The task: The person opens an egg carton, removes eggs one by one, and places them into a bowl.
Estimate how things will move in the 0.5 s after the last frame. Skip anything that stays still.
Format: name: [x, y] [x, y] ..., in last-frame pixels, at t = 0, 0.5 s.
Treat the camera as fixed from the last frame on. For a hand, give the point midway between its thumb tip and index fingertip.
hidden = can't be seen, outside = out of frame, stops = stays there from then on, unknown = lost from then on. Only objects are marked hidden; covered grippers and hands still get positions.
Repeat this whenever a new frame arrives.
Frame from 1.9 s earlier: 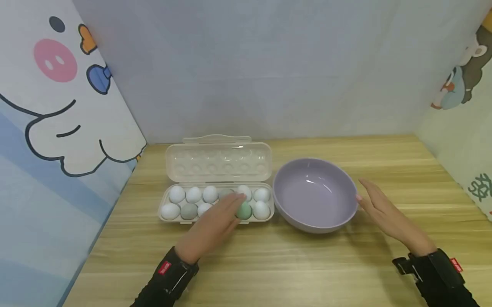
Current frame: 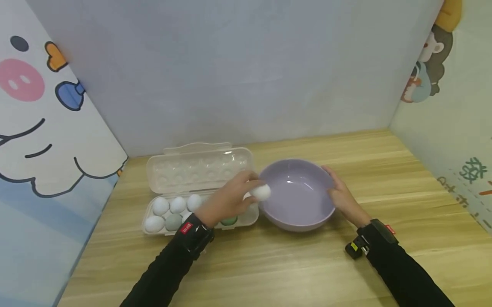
white egg: [261, 193] [288, 191]
left hand: [258, 189] [281, 190]

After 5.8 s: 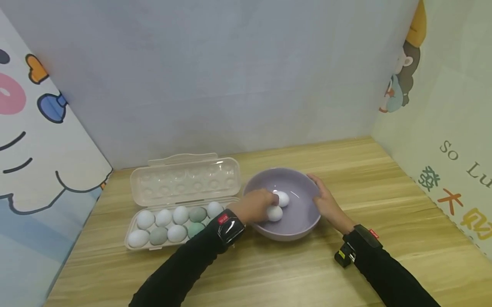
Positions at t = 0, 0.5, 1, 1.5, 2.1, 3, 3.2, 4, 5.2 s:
white egg: [215, 209] [215, 210] [215, 211] [217, 211] [219, 197] [287, 198] [293, 199] [298, 215] [294, 216]
left hand: [269, 209] [241, 194] [211, 208] [213, 205] [221, 195] [280, 196] [286, 197] [294, 208] [218, 225]

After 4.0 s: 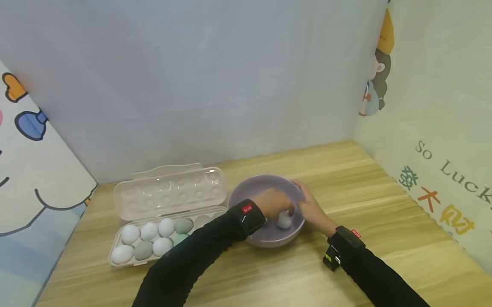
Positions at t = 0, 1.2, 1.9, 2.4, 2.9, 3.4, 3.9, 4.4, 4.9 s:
green egg: hidden [204, 240] [205, 239] [225, 216] [263, 219] [268, 228] [270, 229] [268, 228] [265, 230]
left hand: [279, 214] [203, 234] [201, 236] [224, 215] [258, 217] [263, 226] [265, 227] [264, 219] [214, 215]

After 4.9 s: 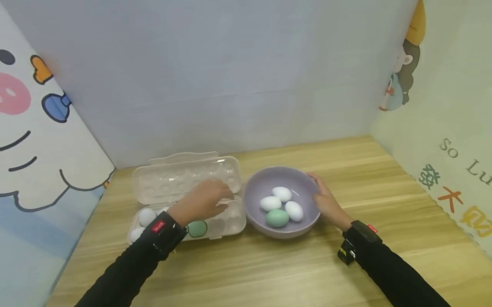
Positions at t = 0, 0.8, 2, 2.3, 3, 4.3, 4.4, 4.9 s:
grey-green egg: [199, 211] [201, 212] [245, 189] [257, 185] [267, 191] [264, 199] stops
left hand: [229, 200] [197, 208] [242, 190] [256, 185] [261, 189] [221, 181] [213, 186] [200, 223]

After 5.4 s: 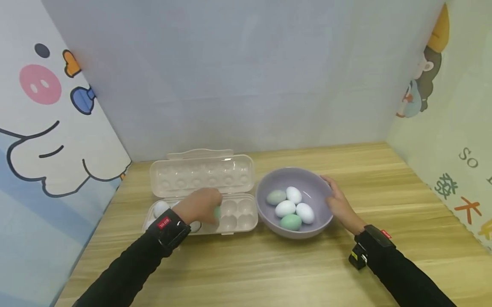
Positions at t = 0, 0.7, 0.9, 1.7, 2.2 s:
green egg: [217, 212] [281, 189] [299, 189] [311, 202] [308, 199]
left hand: [213, 211] [278, 188] [292, 188] [311, 197] [297, 188]

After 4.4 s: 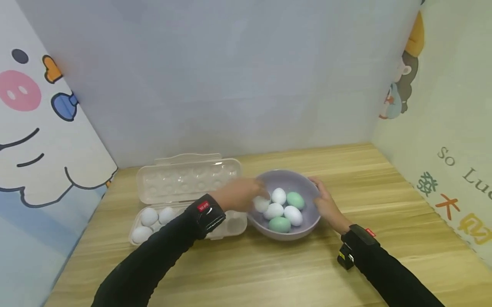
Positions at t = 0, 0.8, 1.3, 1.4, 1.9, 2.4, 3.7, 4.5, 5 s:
white egg: [261, 204] [267, 216] stops
white egg: [178, 229] [178, 229] [178, 229] [178, 229] [178, 229] [184, 229] [258, 195] [262, 208] [259, 205]
left hand: [258, 201] [264, 210] [258, 202] [247, 197] [187, 213] [181, 224] [253, 189] [259, 201] [245, 189]

